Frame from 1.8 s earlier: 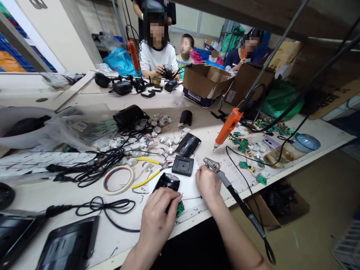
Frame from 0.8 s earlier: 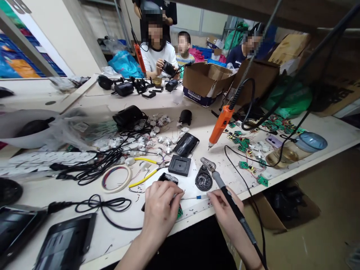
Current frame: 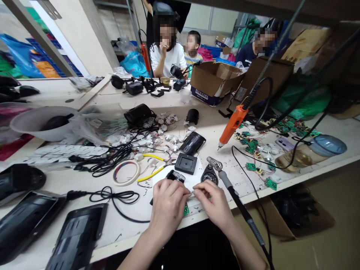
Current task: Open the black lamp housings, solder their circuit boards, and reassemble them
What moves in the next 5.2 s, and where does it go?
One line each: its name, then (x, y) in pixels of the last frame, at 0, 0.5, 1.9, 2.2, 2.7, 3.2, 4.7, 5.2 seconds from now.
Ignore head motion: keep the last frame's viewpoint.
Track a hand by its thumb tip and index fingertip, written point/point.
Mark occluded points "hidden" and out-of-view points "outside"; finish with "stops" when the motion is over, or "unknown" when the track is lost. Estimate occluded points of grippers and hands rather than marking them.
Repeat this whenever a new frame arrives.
black and grey soldering iron: (237, 201) (241, 205) (258, 201) (256, 199) (254, 199) (255, 200) (227, 186) (227, 186)
open black lamp housing with circuit board: (172, 181) (175, 181) (182, 184) (182, 183) (184, 183) (183, 183) (167, 190) (167, 190)
left hand: (185, 191)/(189, 195) (184, 191)/(189, 195) (203, 186)/(205, 188) stops
right hand: (198, 190)/(195, 193) (223, 185)/(228, 185) (233, 195)/(225, 189) stops

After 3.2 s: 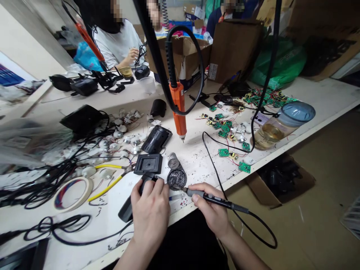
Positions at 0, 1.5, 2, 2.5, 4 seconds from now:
black and grey soldering iron: (214, 200) (163, 199) stops
open black lamp housing with circuit board: (137, 194) (116, 208) stops

